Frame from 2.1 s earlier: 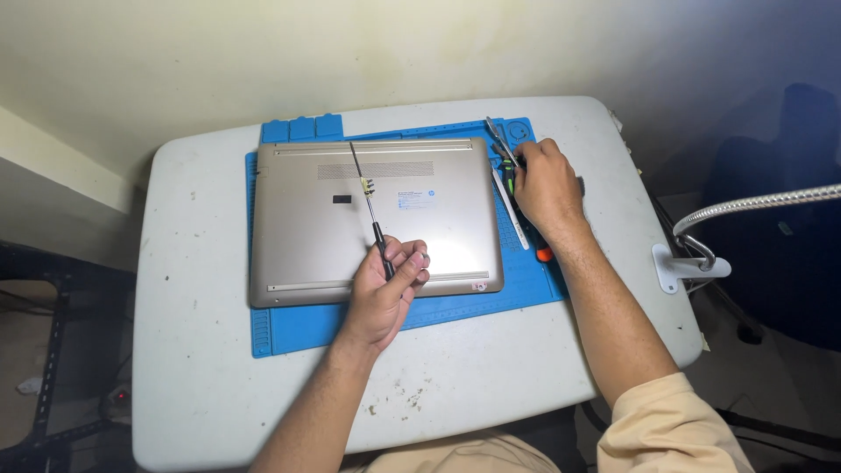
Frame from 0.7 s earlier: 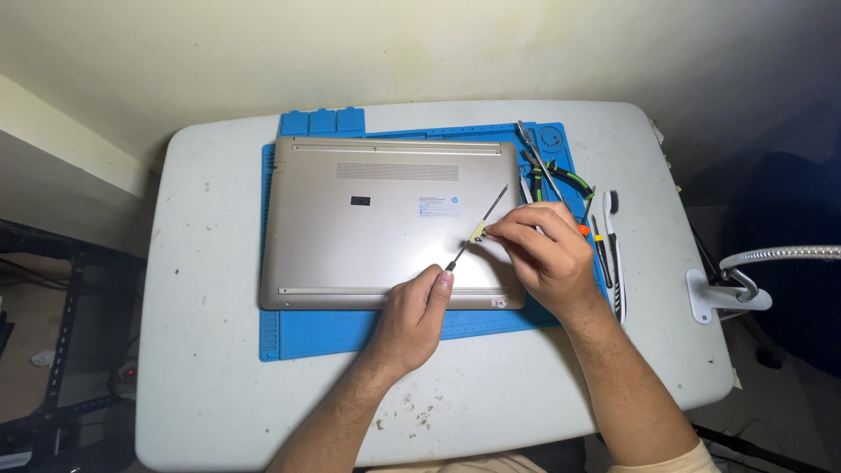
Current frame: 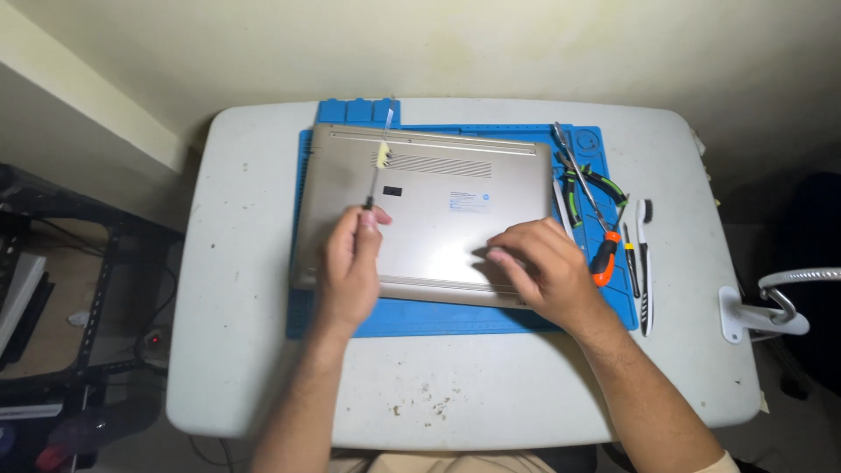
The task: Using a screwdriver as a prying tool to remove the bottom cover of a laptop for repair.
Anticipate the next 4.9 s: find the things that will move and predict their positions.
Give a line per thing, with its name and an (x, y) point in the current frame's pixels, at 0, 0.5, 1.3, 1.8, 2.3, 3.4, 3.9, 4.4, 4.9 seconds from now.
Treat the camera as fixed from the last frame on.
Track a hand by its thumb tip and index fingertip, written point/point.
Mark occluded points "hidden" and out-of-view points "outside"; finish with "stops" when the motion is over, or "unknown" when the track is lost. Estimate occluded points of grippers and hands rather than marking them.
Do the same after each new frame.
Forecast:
thin black-handled screwdriver: (373, 188) (300, 166) (262, 179) (273, 173) (273, 172) stops
long rubber foot strip: (420, 281) (420, 281) (420, 281) (429, 304) (434, 293) (427, 300) (419, 303) (404, 295) (411, 291)
left hand: (365, 220)/(388, 231) (288, 198)/(305, 217) (257, 202)/(290, 214) (273, 203)/(291, 220) stops
right hand: (486, 250)/(485, 245) (328, 304)/(319, 275) (328, 319)/(321, 298) (322, 315)/(328, 297) (324, 314)/(327, 299) (326, 297)/(335, 288) (366, 291)/(375, 300) (411, 295)/(418, 309) (427, 294)/(431, 305)

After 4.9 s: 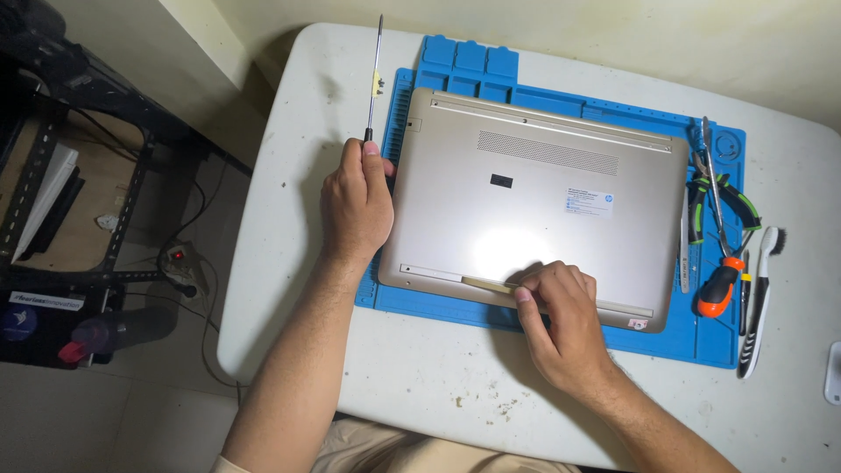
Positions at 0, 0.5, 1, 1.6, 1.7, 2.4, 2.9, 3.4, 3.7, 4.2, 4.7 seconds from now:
long rubber foot strip: (526, 293) (524, 303) (523, 316) (519, 289) (518, 295) (502, 291) (511, 289) (512, 292) (516, 293) (513, 292) (523, 290)
left hand: (368, 149)/(378, 169) (360, 143)/(379, 166) (362, 142)/(379, 166) (366, 141)/(382, 164) (369, 142)/(386, 168) (352, 140)/(363, 174) (371, 142)/(383, 174) (371, 137)/(380, 172) (371, 146)/(380, 176) stops
right hand: (524, 292)/(522, 303) (518, 301)/(510, 296) (516, 306)/(513, 307) (527, 332)/(545, 286) (528, 330)/(545, 297) (624, 328)/(641, 314) (624, 329)/(647, 316) (620, 333)/(646, 317) (627, 325)/(650, 321) (650, 316)/(648, 321) (591, 307)/(576, 311)

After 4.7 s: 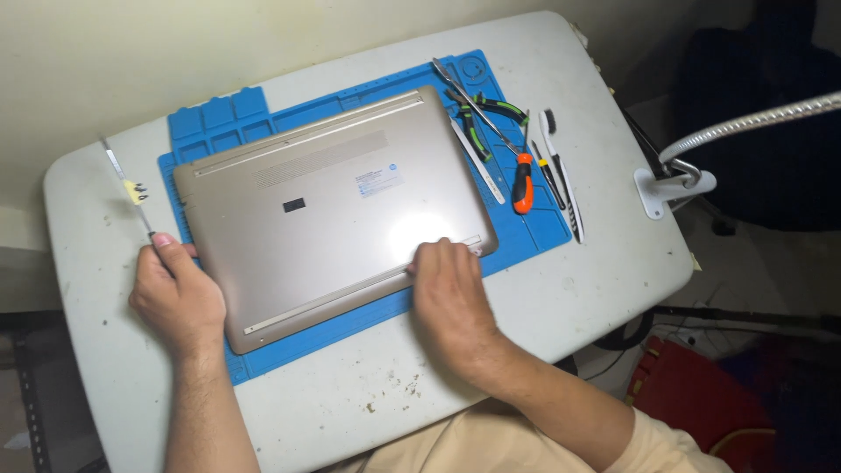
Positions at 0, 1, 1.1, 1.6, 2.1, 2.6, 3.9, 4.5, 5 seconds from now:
thin black-handled screwdriver: (142, 215) (140, 219) (139, 218) (139, 218) (141, 217) (140, 216) (140, 219) (186, 295) (164, 292)
left hand: (157, 241)/(189, 256) (153, 245)/(189, 260) (152, 246)/(191, 260) (153, 245)/(191, 262) (154, 243)/(190, 261) (152, 242)/(190, 261) (153, 240)/(188, 257) (259, 321)/(229, 341) (246, 327)/(201, 344)
right hand: (426, 264)/(419, 274) (480, 236)/(483, 245) (481, 236)/(482, 242) (482, 240)/(496, 216) (479, 243)/(480, 239) (481, 237)/(485, 248) (468, 277)/(460, 250) (456, 280)/(456, 252) (469, 270)/(466, 248)

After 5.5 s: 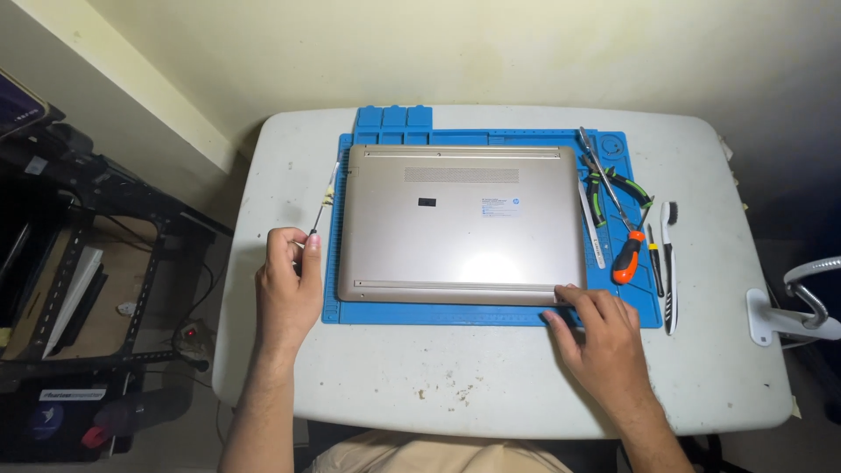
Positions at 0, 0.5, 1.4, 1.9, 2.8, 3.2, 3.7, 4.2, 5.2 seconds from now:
silver laptop: (461, 223) (461, 223) (461, 223) (461, 223) (461, 223) (461, 222) (462, 237) stops
metal pry tool: (603, 175) (603, 175) (605, 173) (603, 174) (346, 297) (338, 271) (327, 291) (335, 294) (361, 289)
left hand: (312, 241)/(304, 245) (310, 242)/(309, 248) (321, 246)/(311, 246) (320, 244)/(310, 247) (347, 293)/(329, 267) (381, 282)/(352, 270) (362, 298)/(341, 280) (386, 339)/(344, 288) (367, 306)/(359, 284)
right hand: (547, 320)/(558, 291) (547, 322)/(559, 291) (642, 219)/(641, 206) (625, 214)/(623, 202) (553, 308)/(599, 262) (520, 316)/(577, 259) (522, 330)/(578, 286) (523, 337)/(575, 293) (531, 331)/(613, 291)

